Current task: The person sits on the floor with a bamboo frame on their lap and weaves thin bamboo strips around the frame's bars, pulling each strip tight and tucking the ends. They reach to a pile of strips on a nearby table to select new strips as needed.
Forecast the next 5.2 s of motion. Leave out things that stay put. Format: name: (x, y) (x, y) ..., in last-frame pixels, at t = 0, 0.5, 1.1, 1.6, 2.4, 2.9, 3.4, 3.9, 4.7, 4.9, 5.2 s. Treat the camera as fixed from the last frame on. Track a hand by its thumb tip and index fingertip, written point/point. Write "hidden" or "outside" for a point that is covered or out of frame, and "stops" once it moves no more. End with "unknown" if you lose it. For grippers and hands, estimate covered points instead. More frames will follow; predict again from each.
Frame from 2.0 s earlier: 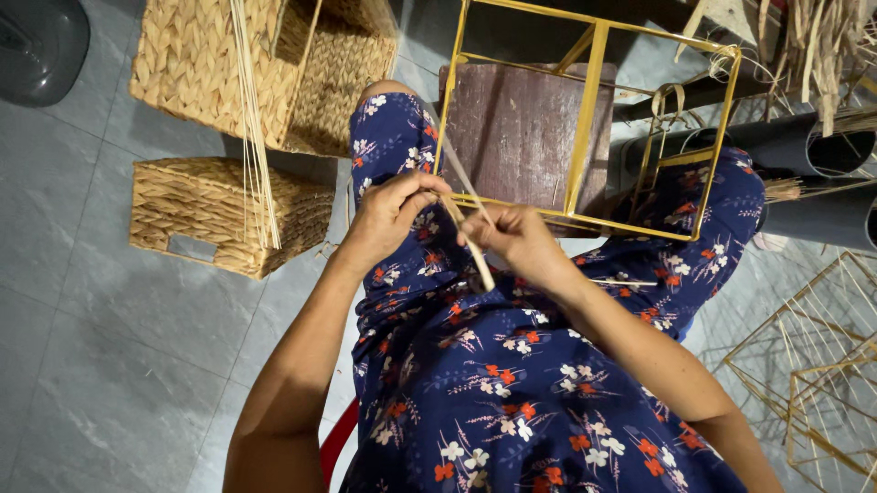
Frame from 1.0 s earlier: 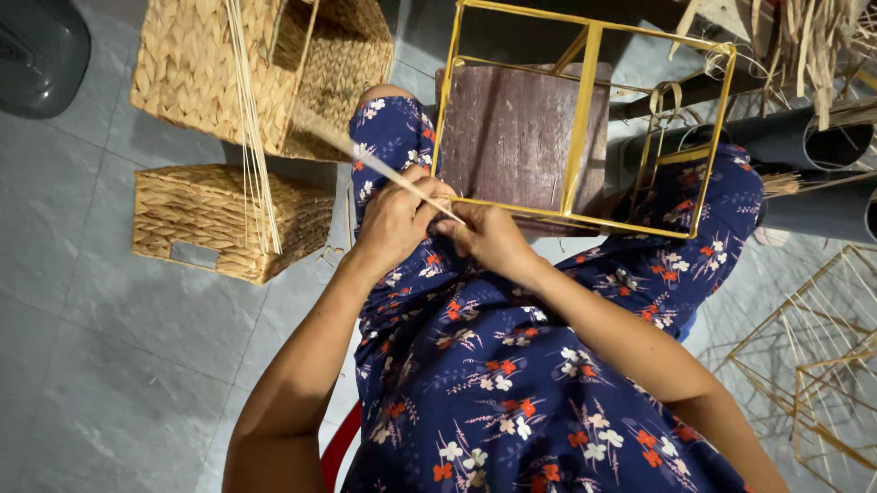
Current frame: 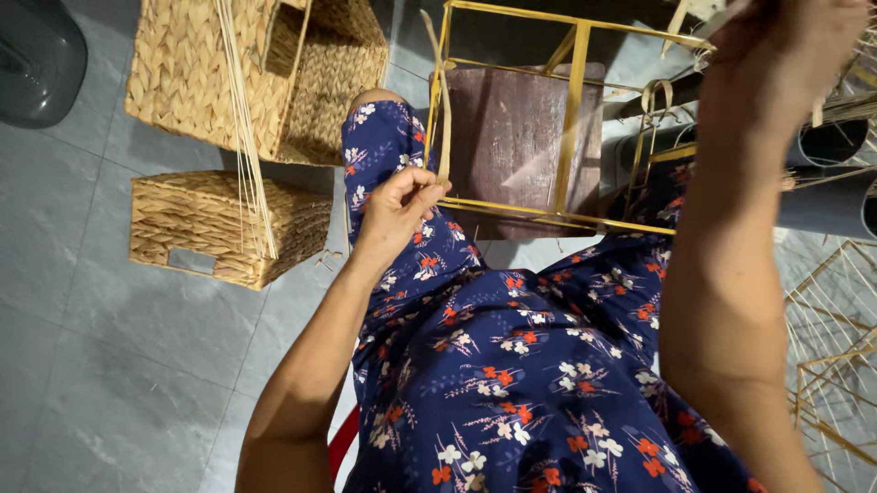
yellow rectangular basket frame: (570, 116) (579, 120) (578, 122) (573, 120) (572, 120) (572, 121) (570, 123) (575, 118) (587, 93) (588, 91) (604, 89)
short flat tan binding strip: (444, 103) (430, 120) (427, 119) (430, 153) (435, 101) (444, 102) (438, 143) (455, 247) (476, 101) (480, 95) (488, 90)
long pale bamboo stick: (477, 113) (492, 111) (458, 148) (456, 146) (457, 158) (459, 158) (438, 150) (432, 138) (415, 48) (416, 39) (443, 67)
left hand: (437, 191)/(438, 190) (438, 188)/(437, 191) (436, 184)/(435, 187) (437, 184)/(431, 173) (436, 184)/(436, 135) (437, 185)/(439, 140) (436, 186)/(441, 196) (436, 217)/(446, 200) (447, 171)/(439, 181) (449, 170)/(440, 179) (456, 175)/(445, 188)
right hand: outside (504, 81)/(491, 84) (450, 146)/(451, 160) (446, 164)/(443, 170) (453, 207)/(444, 159) (456, 191)/(444, 162) (454, 211)/(458, 219) (455, 235)/(451, 256) (713, 181)/(757, 153) (714, 178)/(749, 146) (747, 161)/(768, 133)

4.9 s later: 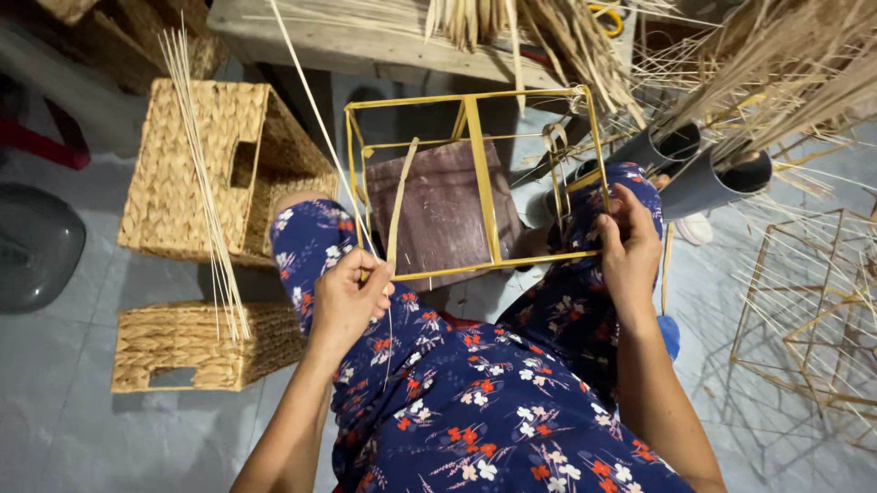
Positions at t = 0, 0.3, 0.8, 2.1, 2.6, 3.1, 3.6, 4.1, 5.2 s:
yellow rectangular basket frame: (480, 181) (489, 176) (496, 178) (506, 174) (500, 175) (501, 174) stops
short flat tan binding strip: (399, 203) (400, 197) (397, 200) (432, 219) (445, 303) (426, 243) (429, 216) (440, 202) (428, 194)
long pale bamboo stick: (343, 178) (366, 196) (375, 224) (377, 229) (373, 229) (382, 224) (393, 218) (385, 218) (385, 218)
left hand: (390, 264)/(385, 274) (393, 265)/(387, 278) (392, 260)/(384, 275) (415, 268)/(402, 267) (405, 267)/(397, 262) (417, 270)/(407, 260) (427, 255)/(429, 256) (217, 249)/(212, 256) (228, 299)/(230, 293)
right hand: (605, 218)/(616, 189) (623, 200)/(626, 177) (471, 321)/(459, 292) (449, 295)/(448, 247) (462, 312)/(452, 326) (444, 219)/(430, 232) (435, 274)/(445, 261) (437, 254)/(450, 250) (435, 247)/(442, 209)

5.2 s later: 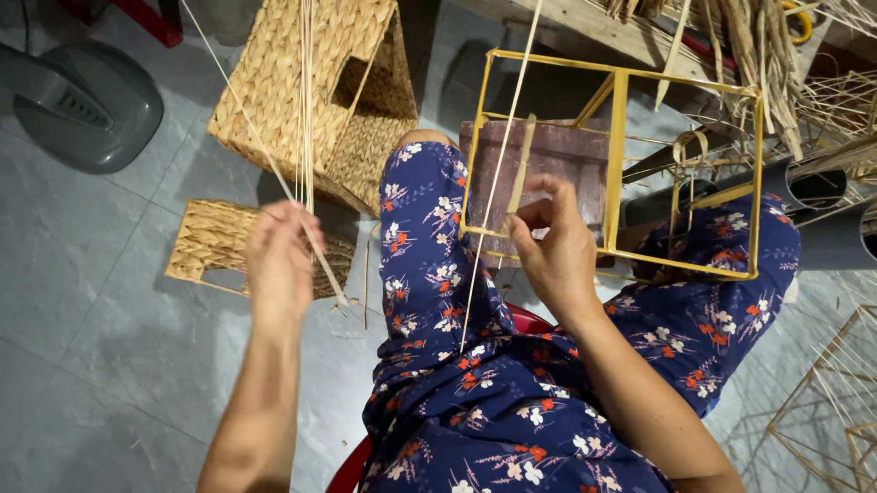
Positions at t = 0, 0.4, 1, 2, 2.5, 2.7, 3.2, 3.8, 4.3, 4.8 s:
yellow rectangular basket frame: (615, 162) (610, 163) (609, 162) (606, 163) (607, 161) (606, 160) (606, 161) (608, 162) (598, 163) (546, 166)
short flat tan binding strip: (522, 164) (529, 159) (524, 170) (515, 181) (517, 186) (529, 195) (510, 180) (514, 181) (500, 186) (436, 203)
long pale bamboo stick: (497, 171) (497, 171) (497, 171) (490, 179) (490, 186) (494, 189) (484, 192) (486, 191) (485, 179) (440, 97)
thin bamboo stick: (263, 148) (520, 192) (527, 194) hidden hidden hidden hidden (550, 170) (532, 178) (629, 315)
left hand: (293, 213)/(297, 208) (459, 319)/(461, 313) (457, 254)/(454, 219) (493, 232)/(486, 233) (495, 230)/(488, 230) (496, 232)/(489, 230) (490, 227)/(485, 228) (491, 228)/(487, 228) (482, 233)/(477, 229) (428, 231)/(426, 224)
right hand: (511, 221)/(532, 185) (513, 225)/(523, 201) (506, 224)/(496, 227) (745, 242)/(751, 200) outside outside (780, 33)/(754, 83) (663, 57)/(650, 63) (536, 160)/(528, 157) (720, 229)/(709, 215)

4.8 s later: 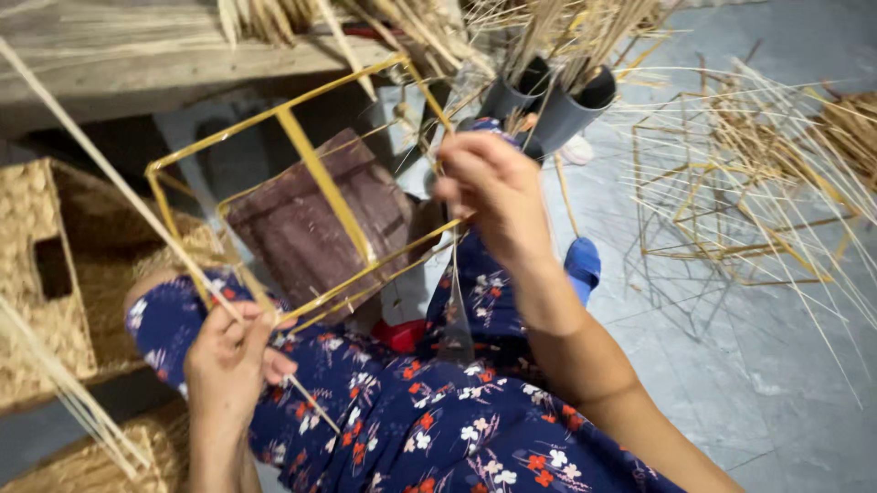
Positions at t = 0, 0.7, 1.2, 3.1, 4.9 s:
yellow rectangular basket frame: (326, 189) (296, 211) (293, 233) (326, 230) (339, 217)
short flat tan binding strip: (254, 288) (197, 319) (192, 346) (235, 340) (249, 323)
long pale bamboo stick: (144, 212) (148, 329) (131, 352) (128, 319) (145, 304)
left hand: (266, 316)/(261, 310) (225, 355)/(217, 347) (221, 381)/(212, 372) (257, 370)/(251, 365) (268, 356)/(267, 353)
right hand: (462, 160)/(450, 154) (617, 136)/(613, 128) (583, 106)/(573, 104) outside unknown

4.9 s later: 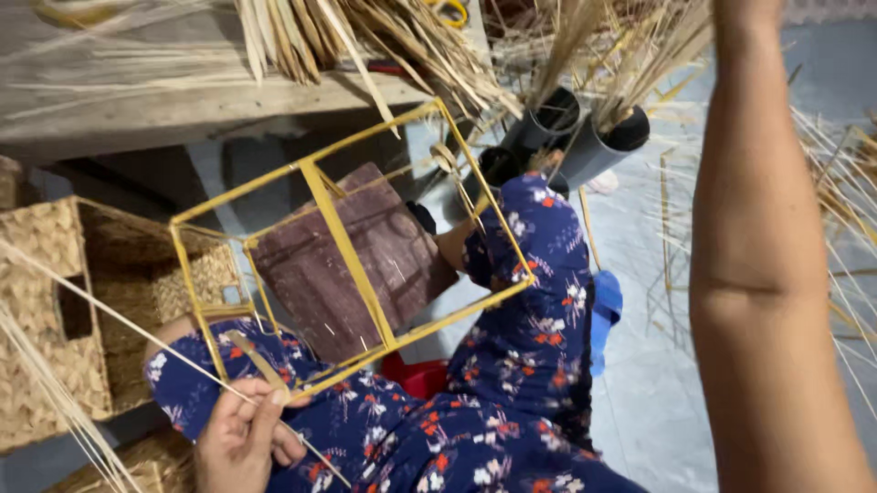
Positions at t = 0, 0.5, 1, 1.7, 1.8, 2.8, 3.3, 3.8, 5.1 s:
yellow rectangular basket frame: (349, 253) (355, 246) (362, 237) (364, 223) (364, 225) (368, 228) (373, 224) (372, 223) (366, 228)
short flat tan binding strip: (258, 360) (271, 339) (291, 304) (288, 271) (293, 291) (286, 310) (299, 289) (307, 291) (285, 294)
long pale bamboo stick: (158, 342) (155, 311) (161, 258) (200, 282) (205, 287) (203, 281) (243, 305) (247, 303) (266, 323)
pair of thin bamboo sticks: hidden hidden hidden (199, 425) (266, 333) (313, 286) (332, 267) (309, 270) (302, 306)
left hand: (274, 395)/(273, 390) (279, 385)/(277, 373) (292, 367)/(220, 338) (302, 359)/(307, 347) (304, 359)/(298, 335) (301, 355)/(307, 349) (307, 347)/(313, 339) (313, 345)/(318, 338) (312, 343)/(318, 345)

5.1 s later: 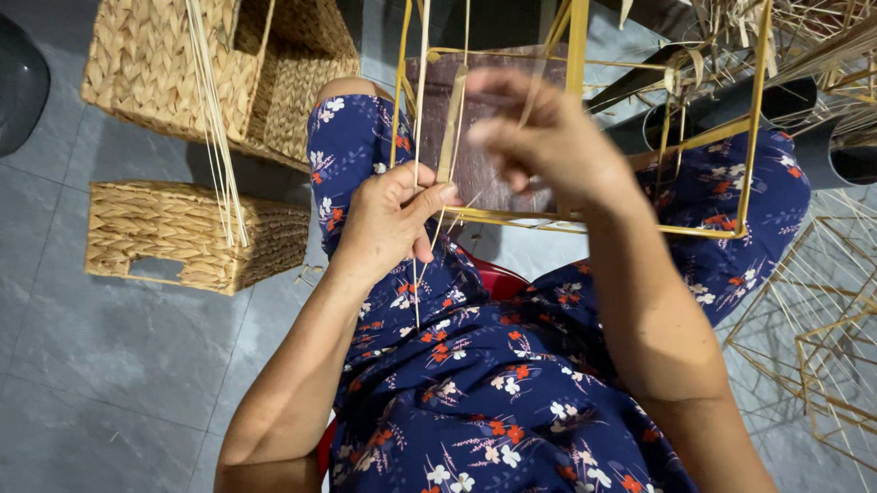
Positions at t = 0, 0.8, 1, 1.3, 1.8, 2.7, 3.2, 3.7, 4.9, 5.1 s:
short flat tan binding strip: (451, 126) (448, 128) (459, 126) (463, 129) (465, 139) (457, 123) (435, 120) (435, 128) (454, 120) (453, 118)
long pale bamboo stick: (418, 144) (418, 141) (418, 146) (419, 143) (418, 142) (416, 143) (407, 153) (407, 159) (404, 156) (402, 145)
pair of thin bamboo sticks: (473, 144) (468, 156) (460, 153) (452, 143) (450, 136) (544, 102) (462, 140) (449, 159) (449, 169) (450, 166)
left hand: (449, 188)/(448, 194) (447, 191)/(448, 195) (450, 193)/(450, 193) (452, 193)/(450, 197) (453, 190)/(452, 196) (437, 187)/(444, 194) (437, 180)/(434, 184) (436, 182)/(428, 177) (433, 179)/(441, 162) (434, 181)/(426, 163)
right hand: (474, 132)/(466, 90) (456, 180)/(439, 117) (453, 178)/(432, 116) (456, 179)/(433, 122) (458, 157)/(445, 146) outside (466, 127)/(462, 138) (446, 166)/(450, 163) (479, 243)/(468, 237) (465, 217)/(456, 182)

